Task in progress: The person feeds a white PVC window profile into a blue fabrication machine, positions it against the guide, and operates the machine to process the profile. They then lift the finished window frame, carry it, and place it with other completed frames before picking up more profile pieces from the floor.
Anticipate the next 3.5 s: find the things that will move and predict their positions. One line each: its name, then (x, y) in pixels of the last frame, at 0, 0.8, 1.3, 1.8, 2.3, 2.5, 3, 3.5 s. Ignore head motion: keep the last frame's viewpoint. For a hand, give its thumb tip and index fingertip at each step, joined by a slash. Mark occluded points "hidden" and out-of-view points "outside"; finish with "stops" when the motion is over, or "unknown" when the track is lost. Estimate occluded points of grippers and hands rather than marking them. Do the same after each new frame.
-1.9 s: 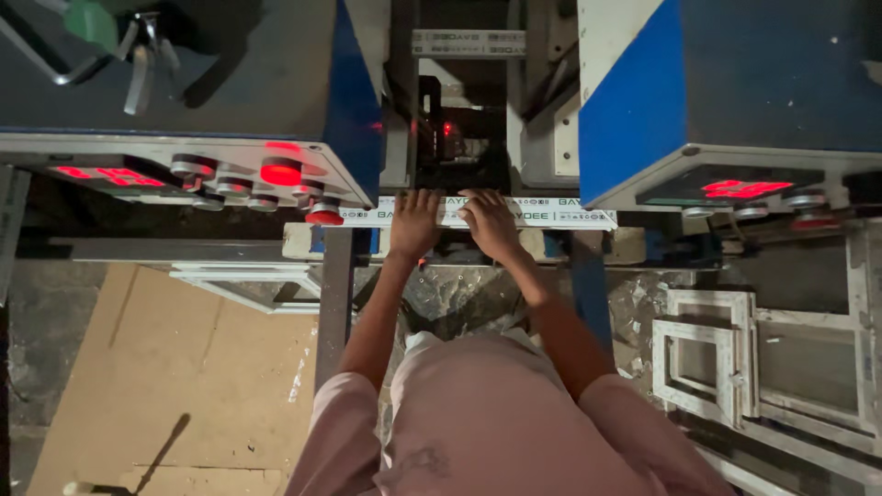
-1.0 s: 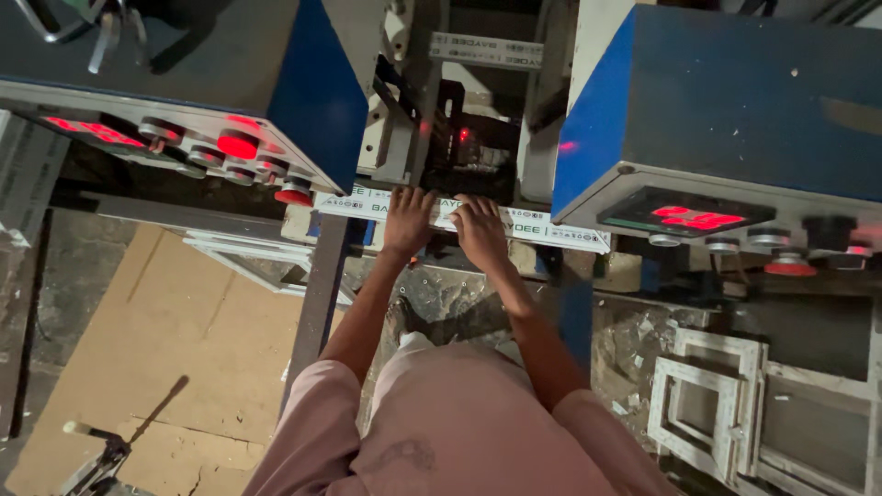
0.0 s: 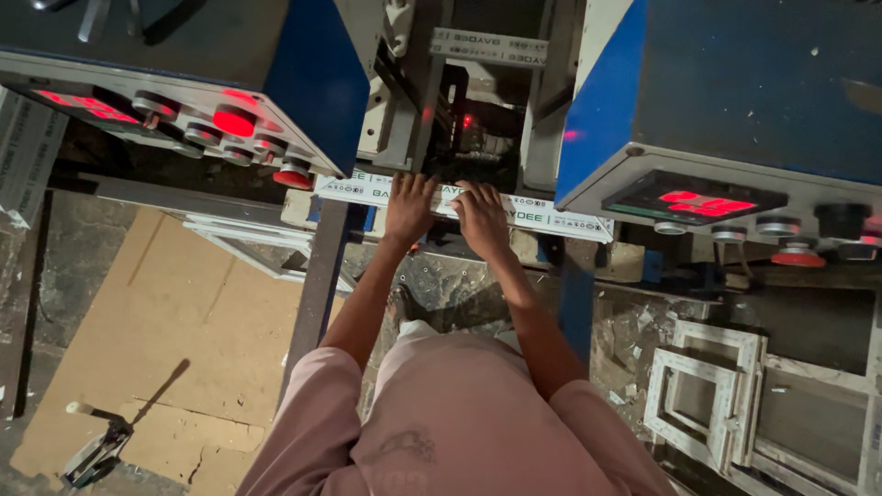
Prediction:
white PVC window profile: (463, 205) (454, 214) (443, 205) (457, 201) (461, 198) (460, 194) (433, 174) (435, 173)
left hand: (433, 206)/(438, 169) (430, 204)/(436, 176) (420, 199)/(436, 169) (432, 192)/(439, 173) (429, 195)/(441, 162) (431, 191)/(440, 165) (428, 266)/(424, 237) (296, 399)/(255, 395)
right hand: (451, 201)/(458, 196) (445, 206)/(451, 200) (440, 183)/(447, 179) (451, 180)/(457, 178) (451, 177)/(458, 173) (458, 176)/(463, 172) (414, 134)/(417, 133) (431, 140)/(439, 144)

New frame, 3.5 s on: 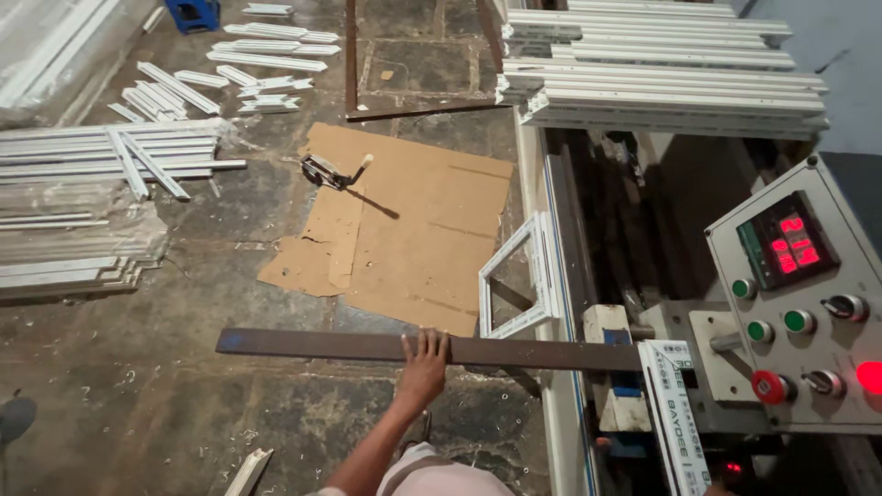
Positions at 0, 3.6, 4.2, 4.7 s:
white PVC window profile: (692, 475) (675, 451) outside (687, 487)
right hand: (733, 469)/(729, 478) (682, 414)/(675, 451) (713, 443)/(707, 489) (706, 431)/(702, 480)

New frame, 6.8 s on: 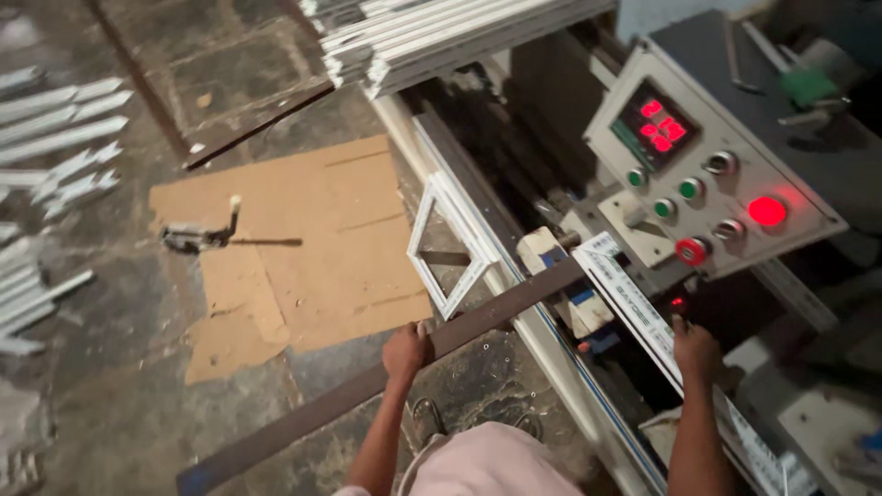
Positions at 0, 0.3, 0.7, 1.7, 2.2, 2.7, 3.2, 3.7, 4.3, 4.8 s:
left hand: (425, 320)/(417, 327) (425, 322)/(417, 331) (423, 326)/(416, 339) (654, 360)/(689, 332) (649, 382)/(682, 355) (590, 416)/(590, 419) (573, 414)/(576, 401) (685, 494)/(686, 480) outside (717, 491)/(715, 484)
right hand: (671, 303)/(684, 326) (673, 302)/(688, 327) (678, 306)/(687, 333) (697, 352)/(711, 356) (668, 424)/(653, 410) outside outside outside outside outside

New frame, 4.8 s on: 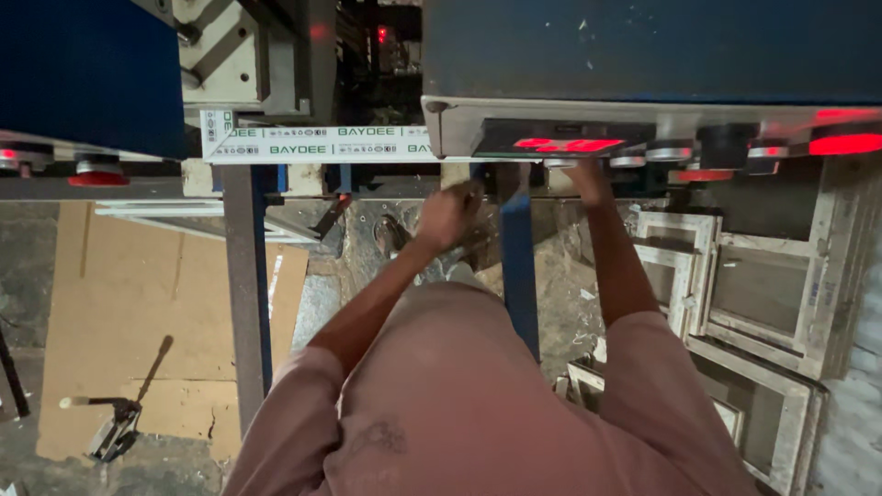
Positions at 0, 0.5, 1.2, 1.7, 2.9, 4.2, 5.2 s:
left hand: (483, 192)/(483, 183) (457, 230)/(448, 223) (380, 261)/(382, 264) (376, 275)/(378, 276) (374, 278)/(372, 279) (364, 289)/(364, 291) (356, 301)/(355, 302)
right hand: (541, 145)/(548, 125) (552, 145)/(556, 128) (567, 157)/(570, 146) (545, 127)/(550, 132) (573, 187)/(570, 184) (626, 83)/(606, 64) (565, 140)/(577, 114)

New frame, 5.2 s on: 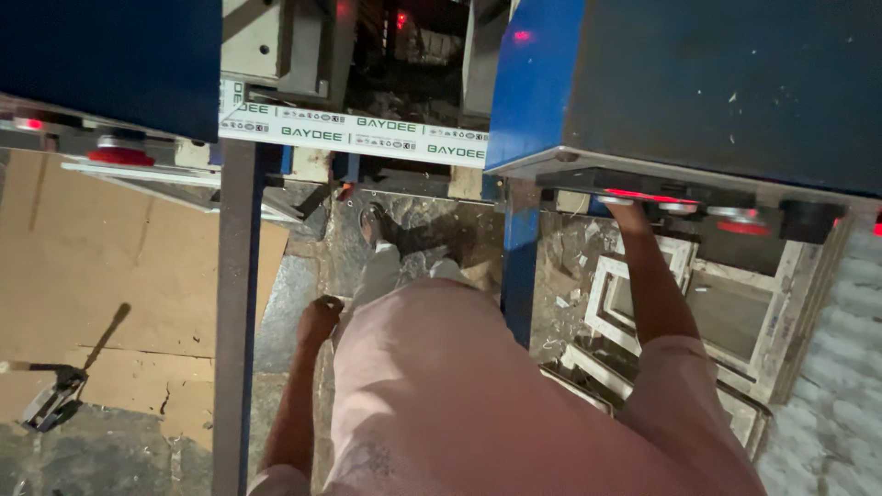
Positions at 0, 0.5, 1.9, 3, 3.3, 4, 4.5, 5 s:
small metal hand tool: hidden hidden hidden hidden hidden (526, 216) (503, 190) (480, 162)
left hand: (348, 295)/(345, 295) (342, 301)/(342, 302) (343, 331)/(348, 322) (348, 323)/(348, 321) (350, 281)/(349, 282) (372, 258)/(371, 259) (344, 262)/(344, 263) (334, 261)/(336, 261)
right hand: (578, 159)/(592, 135) (579, 152)/(593, 131) (582, 213)/(586, 208) (596, 156)/(603, 150) (596, 155)/(604, 151) (537, 195)/(533, 198) (524, 165)/(518, 178) (474, 169)/(476, 172)

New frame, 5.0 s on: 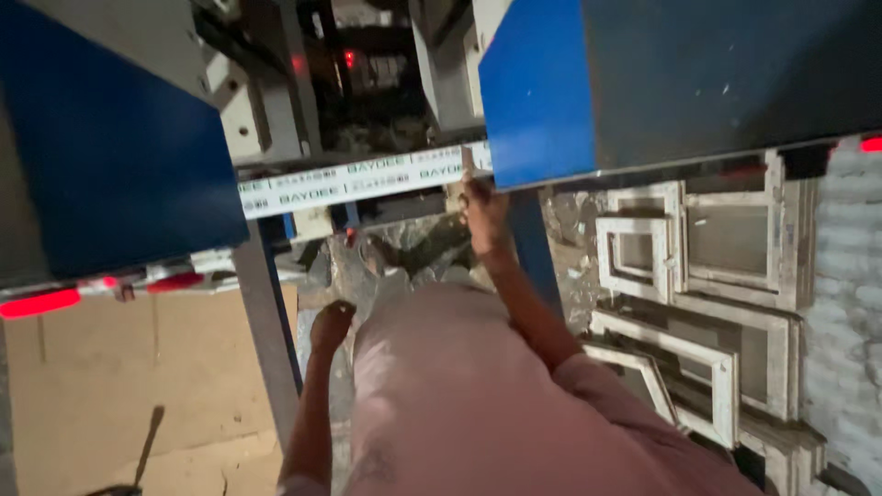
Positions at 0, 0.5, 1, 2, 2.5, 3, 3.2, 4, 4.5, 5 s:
small metal hand tool: (469, 168) hidden hidden hidden hidden hidden hidden (574, 200) (571, 188) hidden
left hand: (358, 300)/(359, 299) (365, 302)/(364, 301) (360, 305)/(359, 309) (372, 312)/(366, 314) (520, 203)/(515, 197) (424, 284)/(419, 285) (406, 292)/(400, 291) (386, 306)/(382, 306) (383, 294)/(380, 295) (475, 213)/(464, 194)
right hand: (465, 177)/(468, 178) (515, 164)/(519, 165) (510, 159)/(514, 165) (487, 207)/(479, 206) (563, 154)/(567, 160) (546, 139)/(554, 129) (545, 141)/(553, 125) (569, 201)/(571, 201) (565, 151)/(564, 148) (566, 142)/(564, 138)

